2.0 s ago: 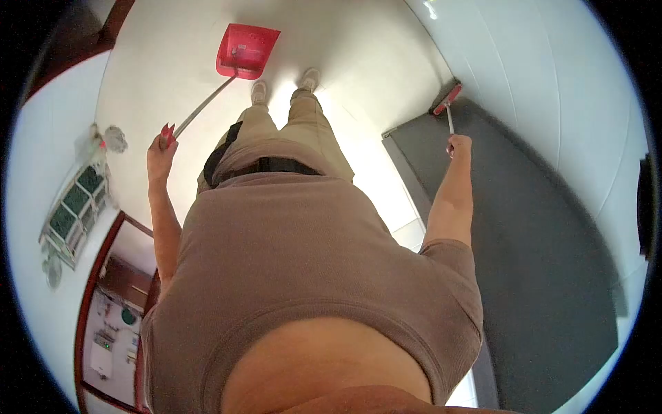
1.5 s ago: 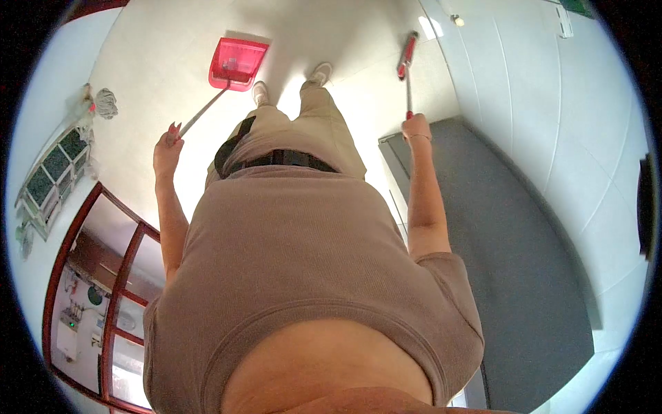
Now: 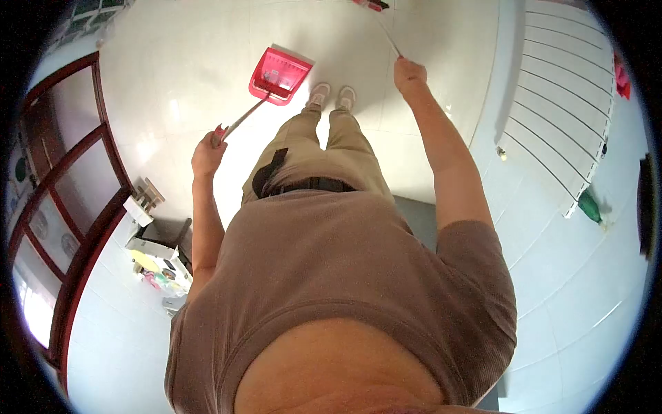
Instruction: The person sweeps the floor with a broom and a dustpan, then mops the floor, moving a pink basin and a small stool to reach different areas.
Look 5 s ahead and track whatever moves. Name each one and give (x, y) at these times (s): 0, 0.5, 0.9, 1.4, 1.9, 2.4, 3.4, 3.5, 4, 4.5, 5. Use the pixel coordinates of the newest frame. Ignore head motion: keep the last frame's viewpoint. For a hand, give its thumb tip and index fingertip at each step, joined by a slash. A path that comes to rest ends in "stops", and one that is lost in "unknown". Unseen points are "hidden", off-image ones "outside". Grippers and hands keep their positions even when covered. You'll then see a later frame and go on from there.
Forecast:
red broom with metal handle: (374, 9) (371, 46) (389, 53) (287, 104) (359, 72) (294, 126) (322, 166) (292, 162) (246, 137) (267, 122) (196, 176)
red long-handled dustpan: (279, 77) (285, 82) (288, 79) (283, 89) (284, 106) (281, 109) (212, 159) (207, 161) (204, 163) (207, 167) (203, 181)
left hand: (223, 143)/(215, 132) (230, 128)/(228, 116) (239, 108)/(237, 101) (229, 123)/(228, 116) (232, 129)/(230, 118) (232, 129)/(230, 119) (191, 192)/(190, 182) (189, 194)/(187, 184) (187, 196)/(185, 187) (191, 195)/(192, 188) (192, 209)/(190, 202)
right hand: (401, 68)/(403, 68) (432, 153)/(433, 147) (400, 120)/(404, 120) (395, 173)/(391, 165) (384, 135)/(386, 135) (399, 167)/(398, 162) (330, 203)/(332, 204) (308, 207)/(312, 208) (302, 207)/(304, 205) (291, 177)/(297, 168) (287, 202)/(284, 192)

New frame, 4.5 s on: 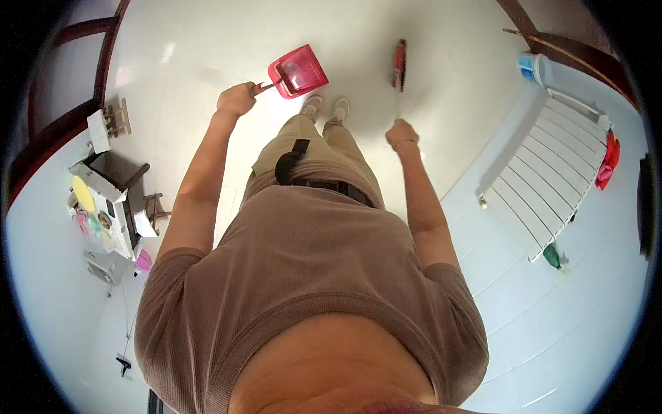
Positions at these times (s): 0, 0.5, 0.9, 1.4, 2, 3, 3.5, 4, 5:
red broom with metal handle: (399, 70) (285, 72) (351, 38) (252, 112) (351, 18) (224, 16) (196, 94) outside (188, 60)
red long-handled dustpan: (298, 72) (279, 85) (257, 106) (244, 124) (224, 108) (192, 90) (197, 100) (211, 63) (190, 112)
left hand: (251, 94)/(252, 88) (235, 114)/(234, 105) (216, 144)/(216, 137) (211, 149)/(211, 144) (189, 160)/(184, 151) (172, 142)/(170, 136) (175, 147)/(173, 140) (179, 129)/(175, 125) (184, 156)/(184, 152)
right hand: (394, 130)/(396, 125) (403, 148)/(398, 138) (387, 102)/(389, 98) (347, 136)/(345, 131) (405, 86)/(408, 86) (267, 72)/(274, 73) (307, 73)/(302, 69) outside (250, 57)/(257, 53)

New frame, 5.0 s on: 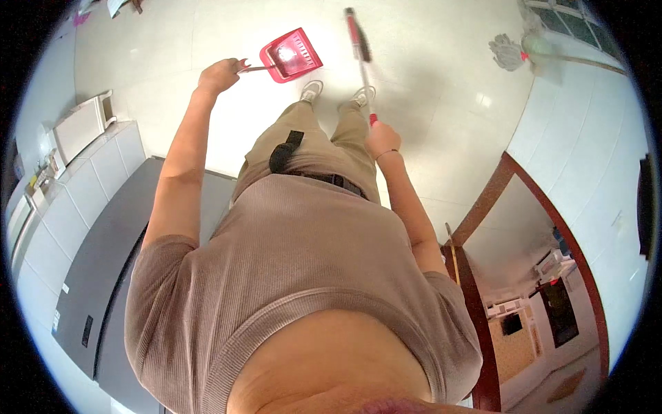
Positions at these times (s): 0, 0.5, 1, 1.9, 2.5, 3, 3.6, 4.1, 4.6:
red broom with metal handle: (358, 43) (303, 39) (286, 1) outside (242, 21) (250, 38) outside hidden hidden
red long-handled dustpan: (290, 57) (253, 66) (231, 70) (230, 70) (218, 78) (237, 67) outside hidden hidden
left hand: (233, 71)/(235, 64) (201, 101)/(203, 88) (192, 110)/(192, 101) (189, 122)/(185, 113) (191, 134)/(190, 127) (197, 115)/(195, 113) outside unknown
right hand: (369, 128)/(373, 129) (392, 115)/(394, 113) (307, 60)/(311, 62) (375, 19)/(381, 19) (285, 81)/(292, 83) (372, 74)/(369, 71) (509, 59)/(506, 63) (549, 12)/(550, 15) unknown

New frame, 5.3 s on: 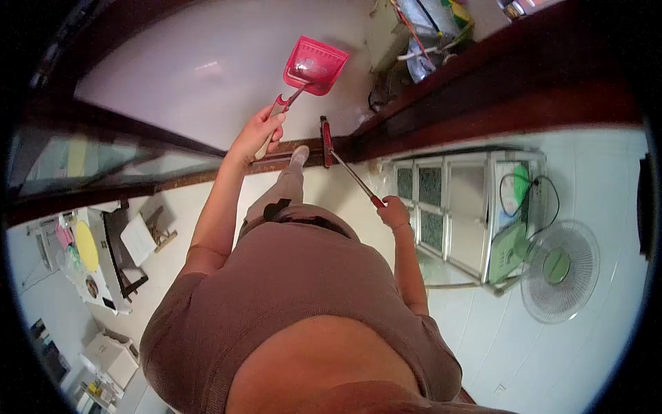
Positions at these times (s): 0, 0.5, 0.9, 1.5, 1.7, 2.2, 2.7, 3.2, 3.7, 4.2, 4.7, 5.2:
red broom with metal handle: (328, 147) (340, 43) (366, 2) outside outside outside outside outside (386, 9) (380, 48) (375, 87) (415, 93)
red long-handled dustpan: (314, 67) outside outside outside outside outside outside outside outside (393, 5) (381, 56) (388, 128)
left hand: (285, 113)/(287, 114) outside outside outside outside outside outside outside outside outside (392, 44)/(387, 48) (366, 114)/(364, 115)
right hand: (381, 205)/(384, 201) (380, 91)/(382, 97) (395, 33)/(395, 37) outside/(388, 4) outside/(384, 1) outside outside outside (375, 21)/(372, 23) (370, 62)/(365, 64) (363, 111)/(371, 126) (447, 138)/(451, 147)

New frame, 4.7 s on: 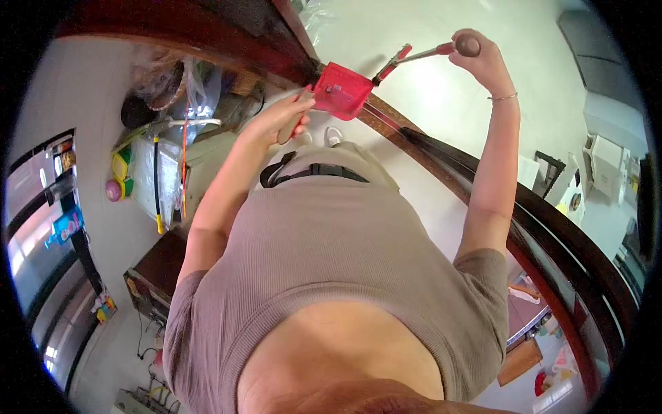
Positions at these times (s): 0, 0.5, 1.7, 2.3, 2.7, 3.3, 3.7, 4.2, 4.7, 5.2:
red broom with metal handle: (397, 62) (403, 46) outside outside hidden hidden hidden hidden hidden hidden
red long-handled dustpan: (341, 92) (374, 45) outside outside outside hidden hidden hidden hidden hidden
left hand: (314, 98)/(315, 100) (404, 52)/(397, 54) outside unknown
right hand: (453, 52)/(456, 37) outside unknown

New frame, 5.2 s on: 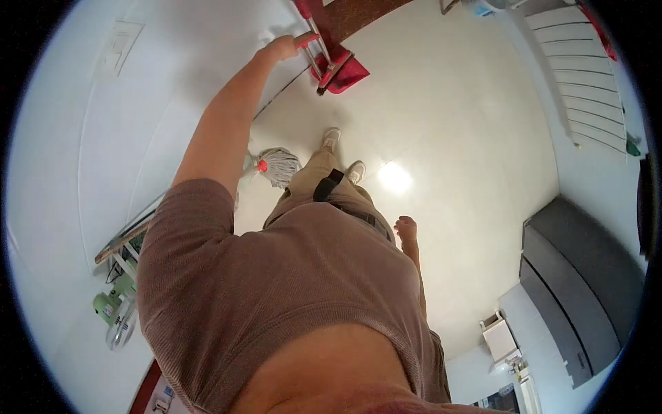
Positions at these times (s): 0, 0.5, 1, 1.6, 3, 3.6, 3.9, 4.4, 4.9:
red broom with metal handle: (331, 66) (348, 49) (353, 34) (341, 50) (320, 75) stops
red long-handled dustpan: (343, 71) (358, 57) (360, 41) (351, 54) (335, 75) stops
gray string mop with wooden handle: (263, 166) (263, 166) (263, 166) (263, 166) (263, 166) (263, 166) (234, 184) (244, 191) (341, 299)
left hand: (296, 48)/(291, 39) (326, 10)/(322, 6) outside (326, 15)/(323, 10) (257, 164)/(257, 168) (149, 226)/(149, 229) (130, 226)/(133, 225) (144, 206)/(148, 208) (365, 280)/(353, 281)
right hand: (397, 219)/(398, 215) (389, 231)/(389, 228) (381, 219)/(382, 216) (384, 217)/(385, 213) (391, 240)/(392, 236) (354, 262)/(357, 257) (337, 272)/(341, 266) (331, 264)/(334, 259) (341, 300)/(341, 296)

